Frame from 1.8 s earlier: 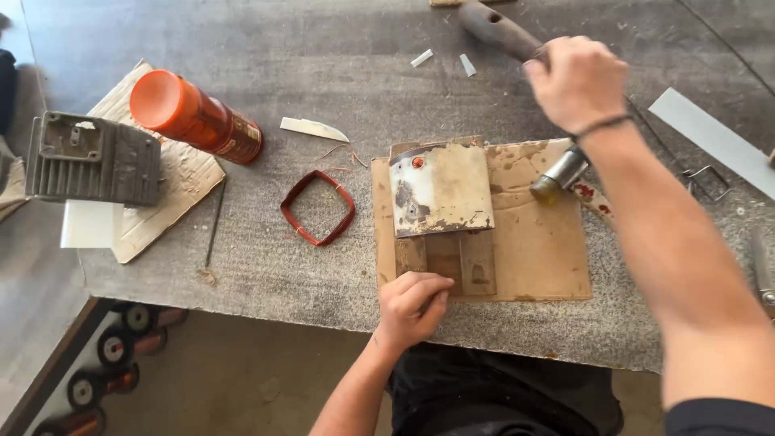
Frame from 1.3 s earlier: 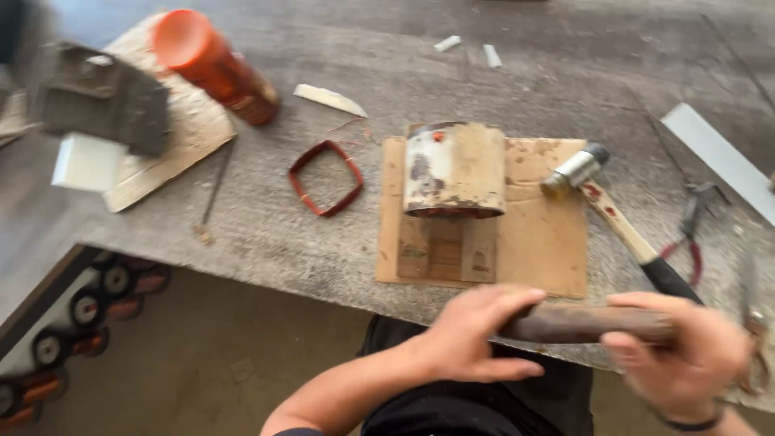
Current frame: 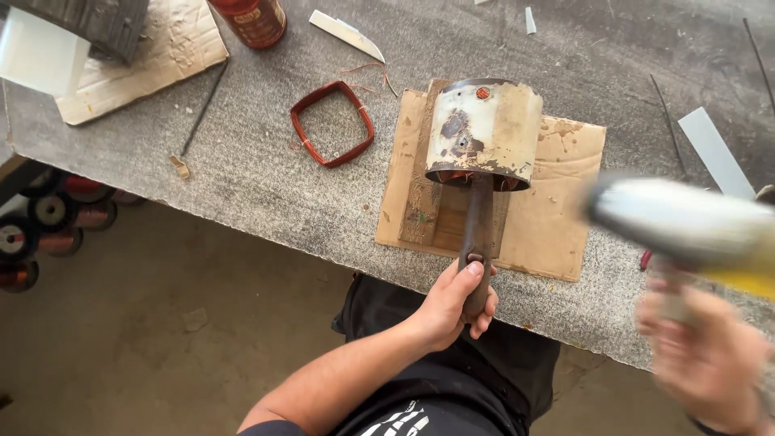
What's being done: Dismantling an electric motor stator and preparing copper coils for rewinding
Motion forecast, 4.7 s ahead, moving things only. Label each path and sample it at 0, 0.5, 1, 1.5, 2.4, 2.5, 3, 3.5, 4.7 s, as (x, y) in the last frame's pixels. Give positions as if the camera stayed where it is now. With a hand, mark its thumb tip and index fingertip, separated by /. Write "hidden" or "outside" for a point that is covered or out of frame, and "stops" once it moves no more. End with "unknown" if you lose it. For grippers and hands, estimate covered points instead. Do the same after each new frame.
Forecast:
tapered dark wooden stick: (478, 240) (475, 238) (472, 237) (461, 226) (467, 230) (460, 229) (454, 230) (447, 228) (269, 147)
soft-faced mallet with black grip: (678, 297) (568, 269) (595, 280) (580, 289) (529, 270) (537, 276) (585, 278) (522, 280) (615, 233)
left hand: (480, 265)/(491, 274) (482, 267)/(481, 278) (480, 263)/(474, 272) (468, 261)/(457, 262) (482, 254)/(467, 257) (476, 254)/(461, 256) (468, 256)/(454, 259) (461, 258)/(447, 259) (282, 181)/(251, 151)
right hand: (659, 320)/(648, 300) (582, 306)/(580, 283) (581, 303)/(580, 282) (570, 319)/(564, 303) (541, 303)/(560, 258) (542, 304)/(554, 256) (558, 302)/(585, 261) (523, 298)/(536, 254) (463, 181)/(472, 182)

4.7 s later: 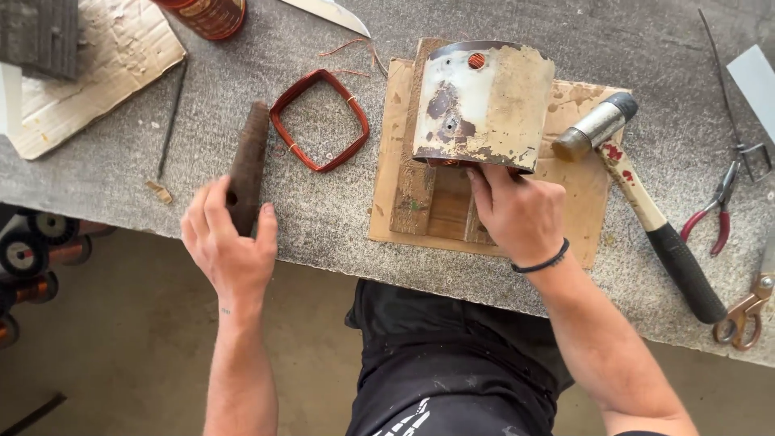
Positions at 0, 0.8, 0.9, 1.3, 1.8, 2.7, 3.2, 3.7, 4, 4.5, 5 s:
left hand: (270, 203)/(228, 178) (455, 179)/(450, 164) (459, 175)/(451, 162) (469, 172)/(451, 181) (471, 171)/(449, 187) (481, 187)/(463, 156) (488, 181)/(458, 187) (490, 175)/(468, 190) (489, 175)/(465, 182) (486, 196)/(469, 155) (500, 217)/(469, 147)
right hand: (473, 174)/(483, 172) (472, 171)/(477, 160) (473, 180)/(477, 163) (503, 208)/(510, 178) (505, 208)/(504, 186) (503, 207)/(500, 191) stops

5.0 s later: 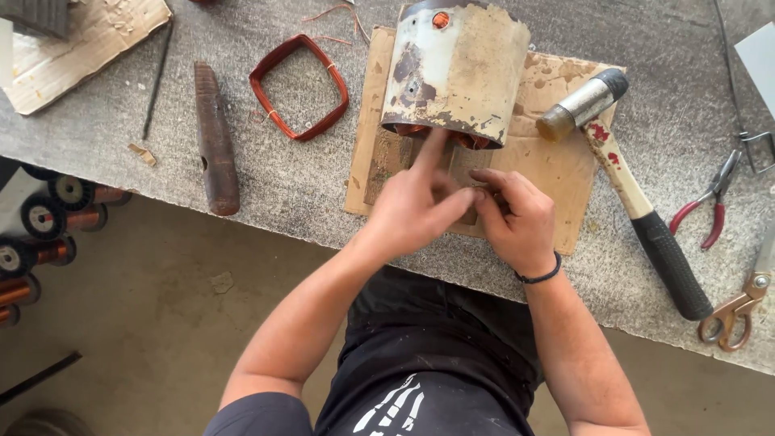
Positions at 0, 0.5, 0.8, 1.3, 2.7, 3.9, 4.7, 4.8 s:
cream cylindrical motor stator: (455, 73) (455, 73) (455, 73) (455, 73) (455, 73) (462, 94) stops
left hand: (468, 195)/(444, 122) (478, 201)/(464, 130) (433, 179)/(433, 135) (408, 142)/(423, 139) (437, 142)/(432, 122) (445, 128)/(383, 65) (441, 127)/(389, 60) (439, 128)/(391, 61)
right hand: (479, 186)/(474, 173) (481, 186)/(472, 172) (477, 186)/(472, 171) (453, 156)/(446, 132) (453, 142)/(479, 131) (459, 121)/(523, 89) (454, 123)/(514, 84) (457, 128)/(519, 86)

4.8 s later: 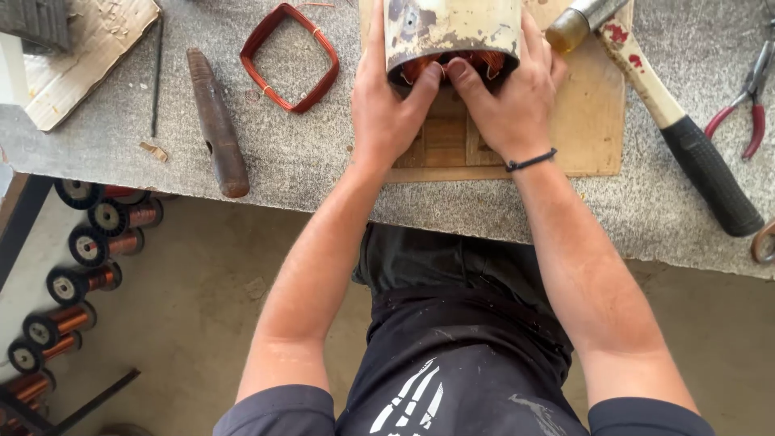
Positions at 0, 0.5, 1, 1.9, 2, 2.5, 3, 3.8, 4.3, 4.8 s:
cream cylindrical motor stator: (453, 29) (457, 29) (458, 29) (466, 34) (466, 31) (458, 28) (491, 68) (532, 112) (510, 90) (504, 102)
wooden cradle block: (446, 127) (446, 127) (446, 127) (446, 127) (446, 127) (446, 127) (504, 162) (482, 129) (497, 124) (509, 105)
stained brown cardboard sheet: (572, 103) (572, 103) (572, 103) (572, 103) (572, 103) (572, 103) (576, 58) (574, 28) (555, 23) (565, 33)
left hand: (435, 66)/(375, 1) (436, 73)/(375, 0) (434, 70)/(380, 8) (435, 67)/(392, 31) (434, 66)/(388, 19) (437, 78)/(378, 6) (467, 160)/(414, 90) (496, 185)/(472, 148) (441, 137)/(439, 86) (419, 133)/(436, 94)
right hand: (453, 60)/(514, 5) (444, 59)/(508, 1) (461, 54)/(475, 44) (469, 47)/(485, 60) (474, 44)/(482, 57) (464, 61)/(482, 42) (505, 83)/(518, 80) (555, 86)/(546, 44) (535, 75)/(549, 40) (512, 193)/(546, 151)

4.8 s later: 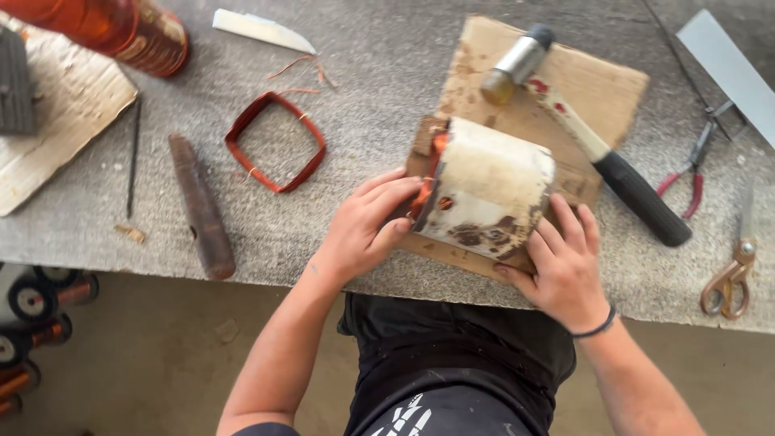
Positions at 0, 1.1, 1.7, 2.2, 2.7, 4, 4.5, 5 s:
cream cylindrical motor stator: (484, 190) (547, 163) stops
wooden cradle block: (490, 200) (504, 224) stops
stained brown cardboard sheet: (533, 127) (454, 123) stops
left hand: (409, 227)/(422, 185) (494, 252)/(505, 227) (488, 216)/(491, 213) (487, 219)/(498, 216) (490, 219)/(500, 216) (480, 226)/(471, 233) (464, 208)/(465, 199) (462, 215)/(470, 212)
right hand: (494, 266)/(522, 227) (630, 185)/(618, 176) (528, 216)/(537, 232) (529, 217)/(528, 222) (525, 217)/(523, 219) (539, 236)/(585, 197) (501, 207)/(509, 216) (497, 199)/(507, 218)

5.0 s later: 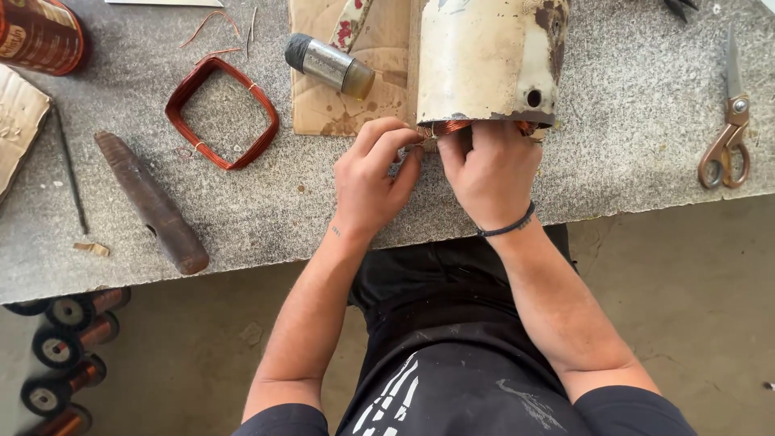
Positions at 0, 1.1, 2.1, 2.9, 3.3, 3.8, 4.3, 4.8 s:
soft-faced mallet with black grip: (351, 17) (351, 17) (351, 17) (351, 17) outside (602, 160) (587, 204) (647, 117)
left hand: (415, 143)/(421, 136) (417, 146)/(422, 139) (459, 122)/(414, 66) (375, 21)/(358, 2) outside (626, 115)/(619, 126) (680, 259)/(675, 239) outside
right hand: (450, 117)/(466, 135) (460, 126)/(465, 131) (490, 113)/(534, 62) (505, 139)/(547, 80) (515, 141)/(545, 89) outside/(757, 235) (569, 297)/(560, 272) (623, 192)/(615, 172)

